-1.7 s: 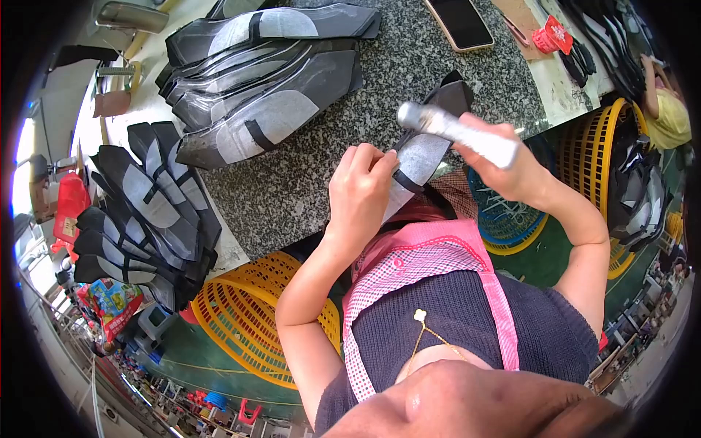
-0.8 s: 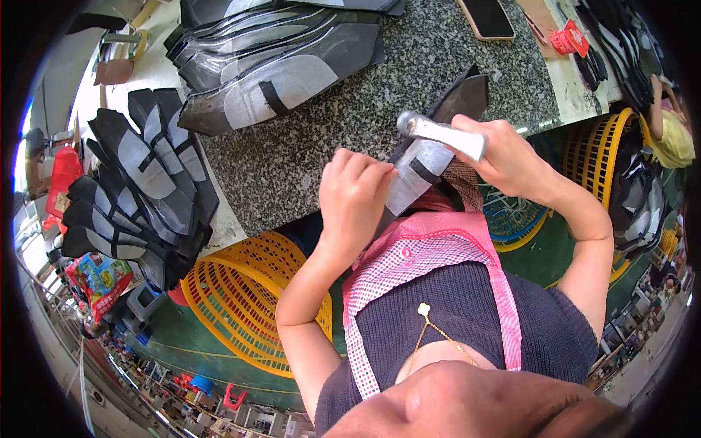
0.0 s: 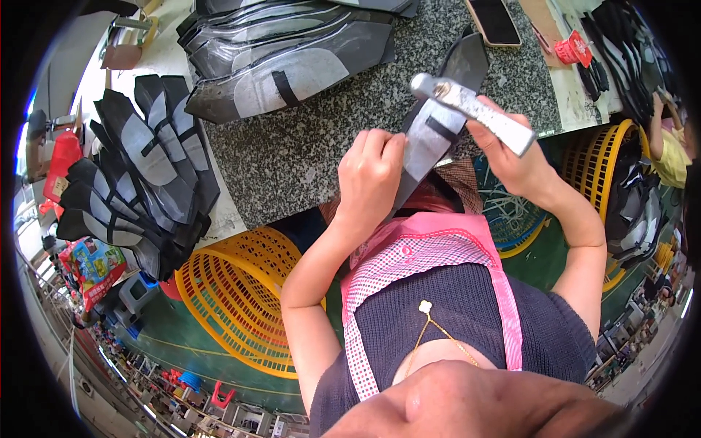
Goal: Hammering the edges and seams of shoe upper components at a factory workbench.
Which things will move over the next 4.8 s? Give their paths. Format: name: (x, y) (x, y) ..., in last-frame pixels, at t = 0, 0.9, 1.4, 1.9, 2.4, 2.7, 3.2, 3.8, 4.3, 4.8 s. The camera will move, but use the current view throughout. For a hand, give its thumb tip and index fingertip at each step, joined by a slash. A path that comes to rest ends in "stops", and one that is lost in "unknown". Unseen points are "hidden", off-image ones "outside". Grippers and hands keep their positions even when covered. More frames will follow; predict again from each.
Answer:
metal hammer with wooden handle: (469, 107) (428, 167) (429, 140) (428, 149) (424, 163) (413, 158) (509, 61) (435, 13) (376, 42) (405, 16)
black and grey shoe upper piece: (438, 128) (445, 121) (442, 118) (442, 117) (445, 118) (446, 113) (384, 99) hidden hidden hidden
black and grey shoe upper piece: outside outside outside outside outside outside outside outside outside (354, 214)
left hand: (402, 147)/(401, 142) (385, 168)/(384, 158) (380, 184)/(379, 168) (378, 184)/(372, 179) (383, 190)/(379, 183) (426, 198)/(422, 173) (341, 165)/(336, 135) (204, 72)/(209, 64) outside (417, 186)/(420, 170)
right hand: (471, 132)/(470, 119) (440, 172)/(450, 159) (442, 160)/(449, 152) (439, 165)/(442, 152) (434, 174)/(437, 161) (426, 169)/(432, 158) (526, 95)/(504, 109) (441, 30)/(443, 51) (387, 50)/(404, 60) (414, 31)/(418, 49)

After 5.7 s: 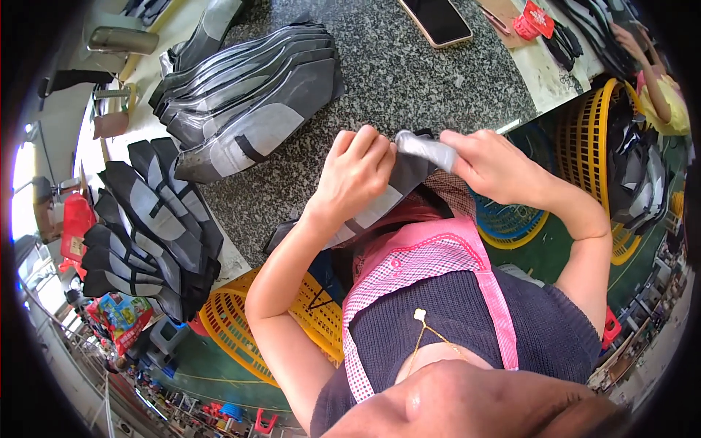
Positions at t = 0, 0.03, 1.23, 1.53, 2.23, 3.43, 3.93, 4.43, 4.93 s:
metal hammer with wooden handle: (427, 150) (428, 152) (414, 161) (423, 158) (412, 158) (439, 118) (410, 171) (402, 155) (411, 138)
black and grey shoe upper piece: (359, 217) (358, 216) (361, 223) (361, 216) (370, 226) (396, 181) (397, 183) (397, 187) (405, 136)
left hand: (384, 163)/(390, 149) (384, 164)/(389, 149) (383, 175)/(378, 168) (380, 183)/(379, 176) (369, 205)/(369, 197) (376, 176)/(381, 160) (371, 182)/(368, 176) (363, 203)/(360, 196) (376, 166)/(371, 162)
right hand: (447, 144)/(456, 143) (446, 148)/(457, 147) (427, 163)/(440, 155) (430, 165)/(442, 159) (426, 171)/(434, 161) (444, 139)/(446, 129) (420, 172)/(424, 159) (417, 172)/(417, 161) (424, 158)/(425, 145)

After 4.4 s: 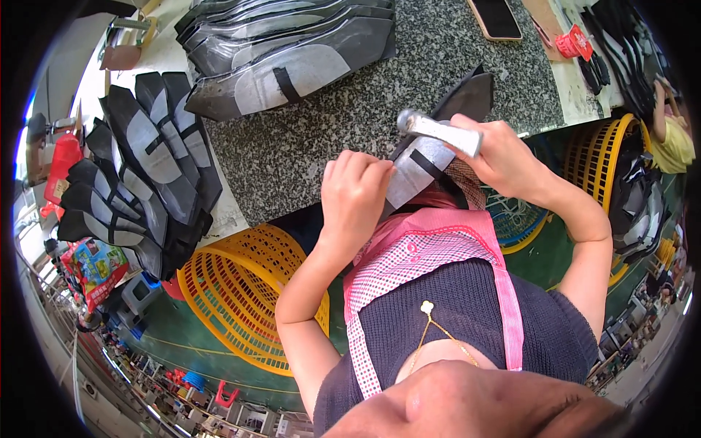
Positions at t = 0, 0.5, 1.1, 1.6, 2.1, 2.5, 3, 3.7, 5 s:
metal hammer with wooden handle: (440, 131) (453, 116) (446, 116) (444, 137) (422, 174) (419, 174) (426, 159) (414, 175) (303, 24)
black and grey shoe upper piece: (424, 164) (443, 115) (442, 119) (440, 119) (443, 122) (442, 122) (442, 122) (444, 115) hidden
left hand: (388, 174)/(387, 165) (409, 137)/(405, 132) (395, 159)/(395, 150) (386, 173)/(390, 162) (376, 178)/(375, 167) (373, 181)/(366, 174) (380, 186)/(374, 182) (416, 192)/(412, 166) (334, 97)/(301, 84)
right hand: (452, 151)/(454, 141) (463, 138)/(465, 126) (455, 141)/(461, 130) (448, 160)/(455, 148) (437, 174)/(445, 163) (434, 178)/(437, 166) (429, 174)/(432, 161) (425, 183)/(418, 166) (311, 38)/(331, 32)

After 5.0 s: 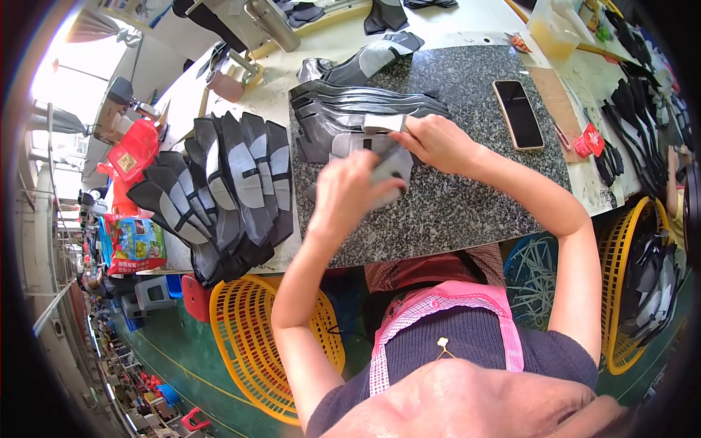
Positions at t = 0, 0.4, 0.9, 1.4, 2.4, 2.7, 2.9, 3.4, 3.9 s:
metal hammer with wooden handle: (388, 124) (403, 115) (498, 221) (498, 214) (492, 211) (485, 214) (477, 232) (482, 218) (494, 198)
black and grey shoe upper piece: (372, 177) (446, 253) (423, 253) (422, 252) (424, 251) (426, 261) (426, 256) (427, 263) (446, 248)
left hand: (400, 185)/(378, 169) (442, 250)/(437, 236) (457, 216)/(458, 193) (453, 215)/(456, 209) (447, 234)/(449, 226) (442, 238)/(445, 228) (444, 238)/(444, 231) (440, 241)/(443, 236) (447, 228)/(450, 221)
right hand: (392, 136)/(405, 134) (411, 132)/(426, 135) (500, 232)/(505, 233) (502, 224)/(511, 227) (493, 225)/(500, 221) (491, 228)/(497, 225) (489, 237)/(494, 232) (493, 229)/(501, 226) (500, 212)/(504, 208)

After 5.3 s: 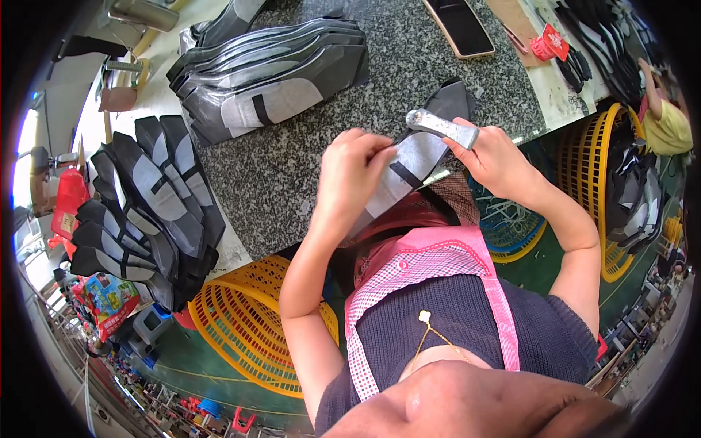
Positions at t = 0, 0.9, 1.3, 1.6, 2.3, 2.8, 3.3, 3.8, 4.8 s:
metal hammer with wooden handle: (442, 128) (421, 134) (417, 141) (408, 154) (399, 171) (433, 142) (410, 157) (411, 168) (401, 172)
black and grey shoe upper piece: (404, 174) (405, 179) (405, 180) (406, 183) (402, 184) (419, 142) (421, 142) (419, 144) (413, 150)
left hand: (388, 153)/(388, 145) (380, 177)/(376, 170) (370, 190)/(374, 181) (370, 195)/(369, 188) (359, 205)/(353, 202) (385, 174)/(377, 172) (376, 185)/(371, 176) (367, 192)/(364, 182) (361, 208)/(357, 199)
right hand: (448, 141)/(454, 135) (427, 148)/(436, 146) (429, 157)/(432, 149) (427, 169)/(432, 160) (414, 190)/(420, 180) (437, 162)/(437, 148) (427, 169)/(435, 161) (418, 182)/(424, 171) (411, 191)/(409, 179)

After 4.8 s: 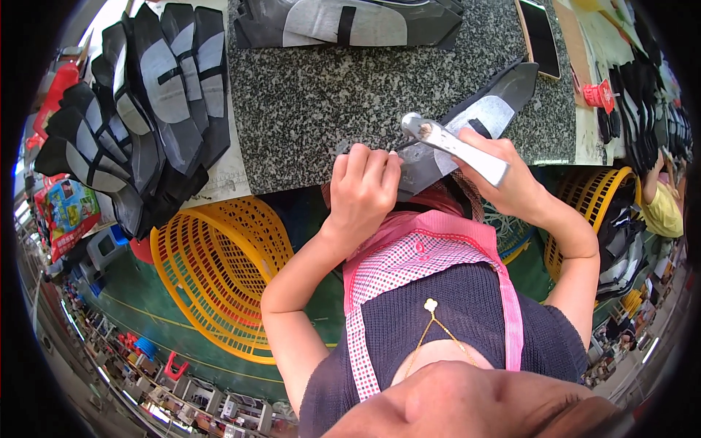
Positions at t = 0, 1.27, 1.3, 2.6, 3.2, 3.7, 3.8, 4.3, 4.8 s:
metal hammer with wooden handle: (453, 147) (558, 82) (554, 79) outside (500, 151) (530, 125) (498, 142) (511, 132) (490, 141)
black and grey shoe upper piece: (474, 130) (108, 105) (110, 107) (131, 74) hidden hidden hidden hidden hidden
black and grey shoe upper piece: (346, 25) (346, 25) (346, 25) (336, 175) (402, 176) (401, 174) (399, 175) (400, 181) (400, 185)
left hand: (394, 169)/(395, 158) (126, 164)/(108, 140) (131, 169)/(115, 142) (346, 155)/(336, 142) (451, 137)/(460, 118) (449, 133)/(465, 125) (446, 135)/(464, 126) (451, 140)/(452, 131) (443, 145)/(443, 135)
right hand: (457, 168)/(459, 156) (569, 102)/(549, 116) (561, 96)/(543, 113) (463, 9)/(460, 24) (504, 166)/(506, 165) (528, 139)/(517, 133) (516, 148)/(512, 147) (515, 143)/(514, 148) (497, 154)/(502, 150)

